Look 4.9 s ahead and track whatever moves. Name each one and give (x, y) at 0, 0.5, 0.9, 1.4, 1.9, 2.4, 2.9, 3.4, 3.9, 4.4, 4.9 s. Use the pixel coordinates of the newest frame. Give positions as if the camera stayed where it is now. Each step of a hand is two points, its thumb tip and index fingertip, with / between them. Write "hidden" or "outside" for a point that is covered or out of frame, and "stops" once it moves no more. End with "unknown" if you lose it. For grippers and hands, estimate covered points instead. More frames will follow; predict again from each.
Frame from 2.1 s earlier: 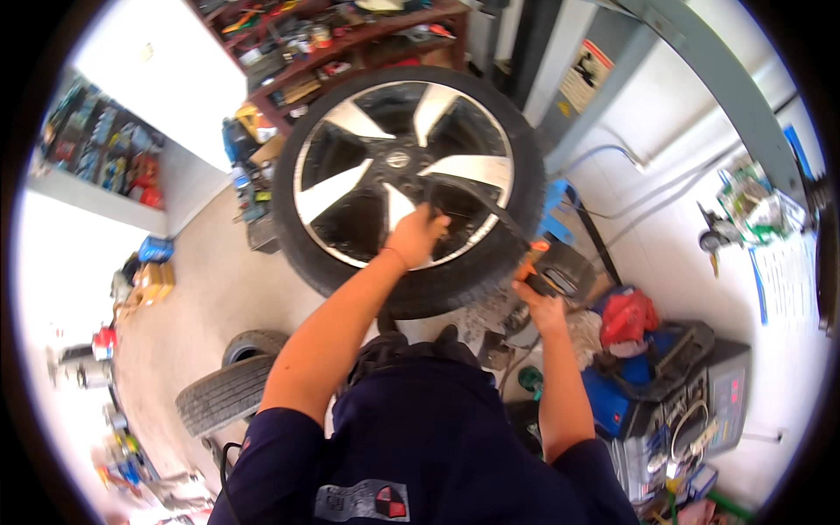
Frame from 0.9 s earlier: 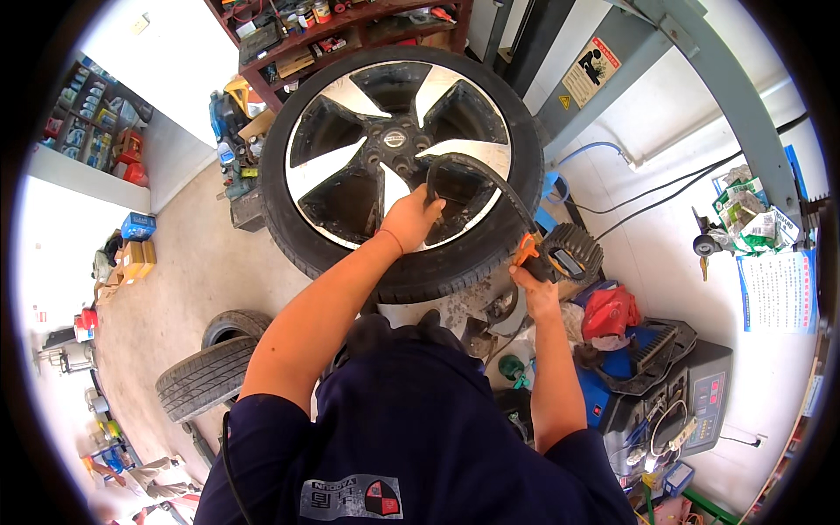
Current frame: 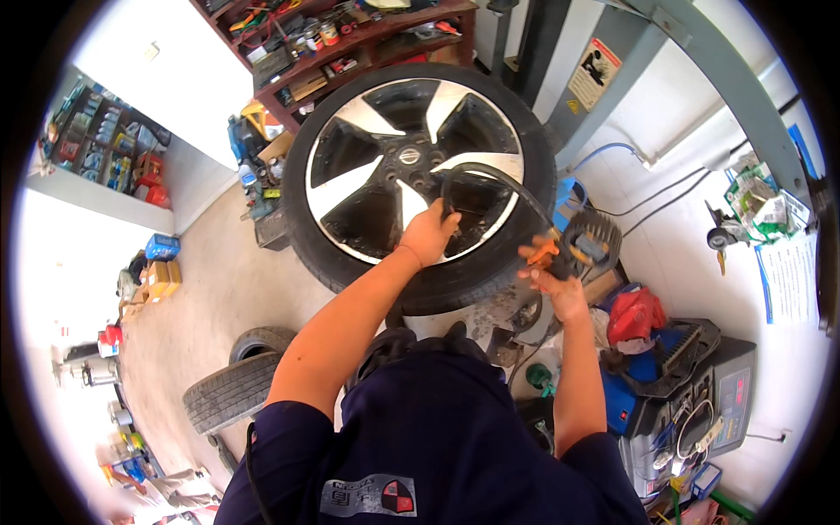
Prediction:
digital tire inflator gun with orange trigger and hose: (571, 252) (571, 209) (567, 209) (555, 262) (552, 285) (546, 292) (539, 299) stops
red-handled valve core tool: hidden hidden hidden hidden (450, 273) (454, 308) (459, 342) (478, 353) (500, 353) (409, 339) (364, 284)
small metal valve core: hidden hidden hidden hidden hidden hidden hidden (447, 294) (433, 295) (389, 297) (364, 243)
left hand: (457, 216)/(447, 214) (452, 216)/(443, 216) (450, 214)/(442, 213) (439, 217)/(432, 213) (439, 203)/(432, 194) (389, 311)/(391, 301) (429, 279)/(423, 276) (445, 295)/(442, 292) (472, 363)/(473, 359) (379, 294)/(389, 295) (358, 245)/(368, 248)
right hand: (536, 270)/(539, 247) (549, 241)/(538, 218) (545, 239)/(536, 219) (555, 248)/(558, 236) (474, 289)/(479, 288) (439, 269)/(442, 270) (452, 346)/(451, 347) (465, 358)/(463, 356) (477, 361)/(479, 354) (414, 351)/(423, 329) (386, 309)/(394, 287)

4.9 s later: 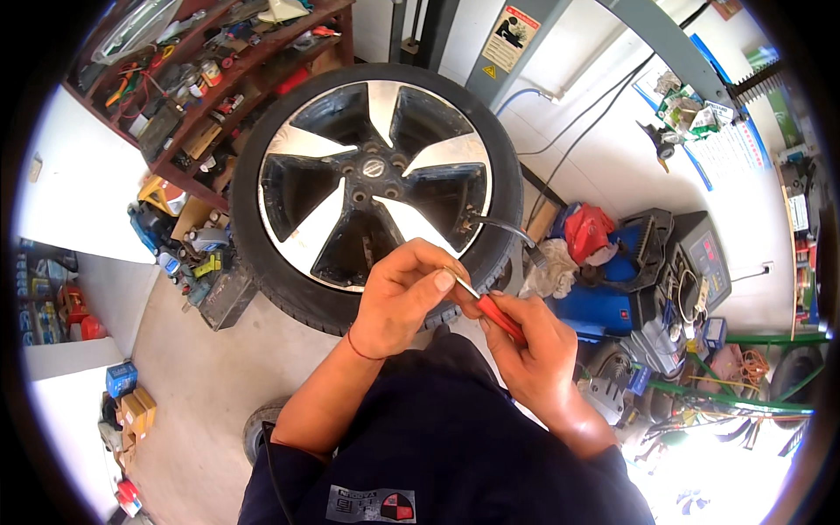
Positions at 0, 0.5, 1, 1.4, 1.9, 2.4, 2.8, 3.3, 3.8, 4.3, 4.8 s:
digital tire inflator gun with orange trigger and hose: (538, 259) (538, 259) (497, 226) (463, 201) (545, 237) (549, 86) (353, 147) (346, 153) (365, 141) stops
red-handled valve core tool: (492, 310) (492, 304) (446, 236) (426, 214) (427, 213) (433, 214) (436, 233) (437, 219) (431, 213) (436, 214) (437, 215)
small metal valve core: (449, 272) (453, 307) hidden hidden hidden hidden hidden hidden hidden hidden hidden
left hand: (446, 276)/(451, 274) (448, 310)/(448, 306) (443, 253)/(439, 240) (448, 230)/(445, 223) (448, 227)/(446, 225) (451, 229)/(449, 225) (453, 242)/(451, 241) (452, 230)/(450, 226) (449, 221)/(448, 219) (445, 229)/(446, 224) (445, 229)/(445, 224)
right hand: (489, 323)/(498, 300) (505, 319)/(502, 298) (472, 241)/(467, 208) (464, 233)/(473, 216) (539, 152)/(549, 147) unknown

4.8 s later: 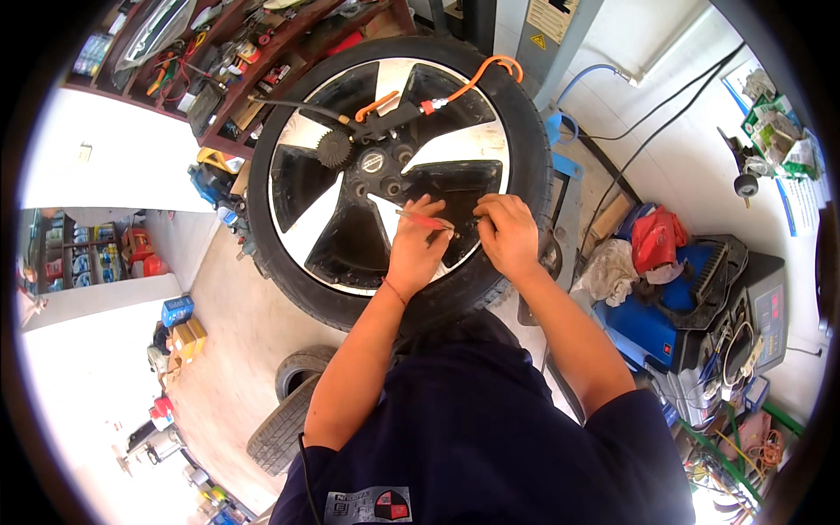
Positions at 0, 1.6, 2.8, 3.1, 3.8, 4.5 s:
red-handled valve core tool: (428, 222) (434, 223) hidden hidden (455, 216) (450, 223)
left hand: (447, 233)/(449, 227) (451, 234)/(452, 227) (463, 228)/(461, 221) (465, 230)/(464, 230) (462, 235)/(460, 234) (458, 235)/(459, 227)
right hand: (487, 218)/(483, 213) (487, 217)/(484, 212) (435, 218)/(453, 209) (453, 216)/(459, 203) (446, 240)/(451, 216) (444, 234)/(445, 210)

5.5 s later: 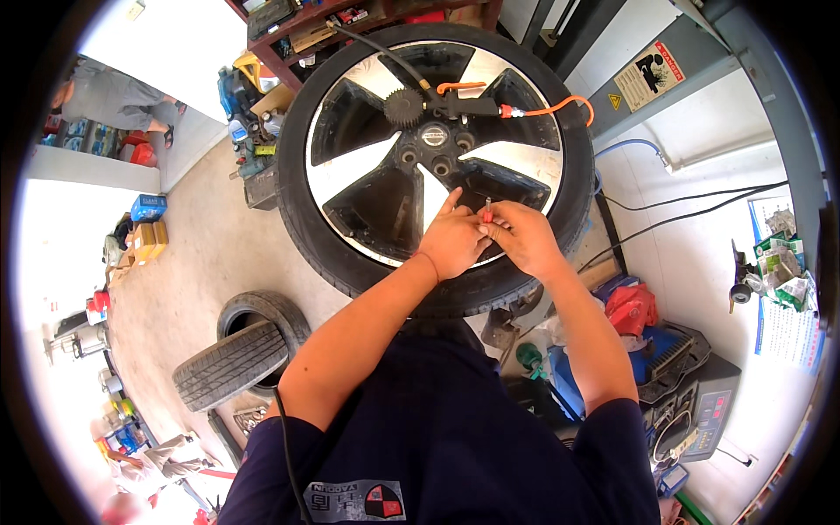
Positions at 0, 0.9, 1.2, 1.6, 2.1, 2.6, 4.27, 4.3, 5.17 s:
digital tire inflator gun with orange trigger and hose: (444, 105) (444, 105) (444, 105) (444, 105) (444, 105) (444, 105) (658, 149) (654, 142) outside
red-handled valve core tool: (487, 215) (493, 217) (493, 213) (519, 189) (474, 299) hidden hidden hidden hidden
left hand: (485, 241)/(491, 231) (487, 239)/(484, 235) (487, 235)/(483, 231) (497, 245)/(489, 242) (472, 224)/(470, 216) (468, 230)/(481, 207) (365, 78)/(377, 63) (365, 78)/(378, 64) (429, 43)/(445, 31)
right hand: (483, 229)/(488, 217) (491, 231)/(492, 219) (487, 225)/(495, 214) (509, 200)/(517, 191) (467, 293)/(463, 297) (436, 262)/(440, 266) (630, 156)/(647, 151) (631, 156)/(645, 151) (639, 19)/(642, 17)

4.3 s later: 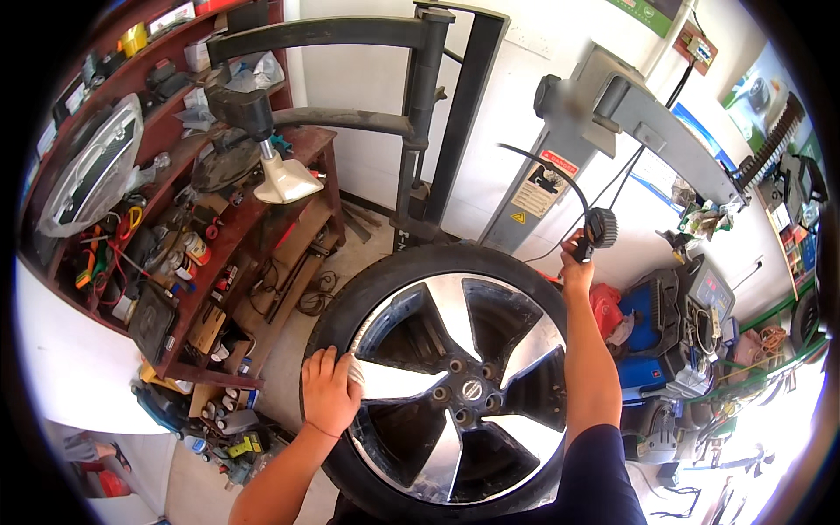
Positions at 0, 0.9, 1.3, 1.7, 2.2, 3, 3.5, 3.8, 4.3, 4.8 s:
digital tire inflator gun with orange trigger and hose: (588, 240) (515, 117) (479, 139) (494, 130) (495, 128) (526, 122) (541, 119) (541, 120) (533, 113) (533, 113)
left hand: (350, 379)/(346, 357) (379, 306)/(381, 281) (466, 204)/(461, 197) (486, 193)/(476, 192) (486, 188)/(479, 151) (547, 115)/(540, 111) (530, 160)/(530, 148) (536, 155)/(529, 151) (504, 171)/(490, 147) (416, 329)/(432, 302)
right hand: (563, 252)/(569, 239) (517, 138)/(517, 133) (485, 164)/(486, 154) (488, 157)/(490, 157) (488, 161)/(498, 165) (466, 280)/(491, 262) (474, 286)/(498, 269) (473, 286)/(498, 268) (467, 280)/(492, 262) (502, 382)/(516, 361)

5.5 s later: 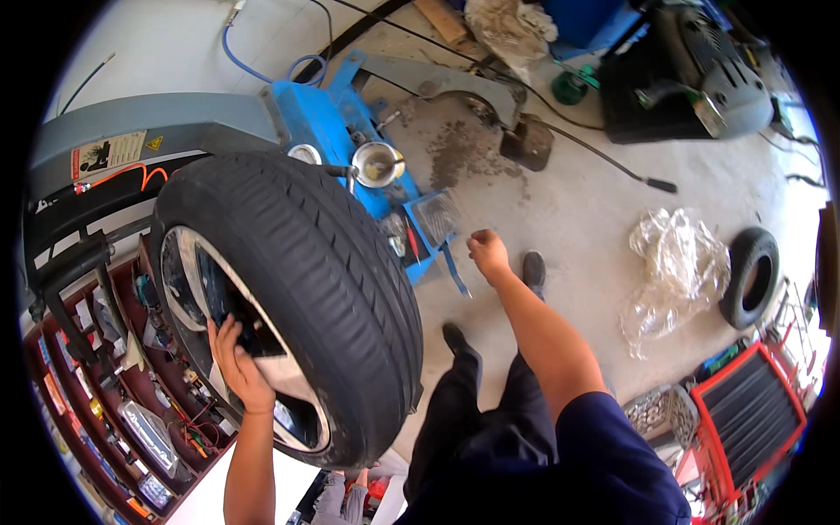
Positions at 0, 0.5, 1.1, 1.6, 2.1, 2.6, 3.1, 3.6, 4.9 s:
wooden-handled brush with pale bristles: (386, 165) (382, 165) (234, 283) (212, 364) (282, 117) (361, 152) (338, 160) hidden hidden
left hand: (236, 348)/(237, 326) (247, 356)/(256, 347) (255, 341)/(253, 332) (253, 338)/(251, 331) (253, 338)/(251, 332) (249, 361)/(258, 358) (249, 359)/(259, 354) (254, 353)/(256, 341) unknown
right hand: (468, 241)/(471, 237) (390, 171)/(392, 161) (280, 213)/(303, 179) (216, 305)/(245, 268) (399, 34)/(393, 36) (403, 146)/(400, 153) (494, 240)/(492, 243) (396, 201)/(387, 193) (338, 268)/(330, 256)

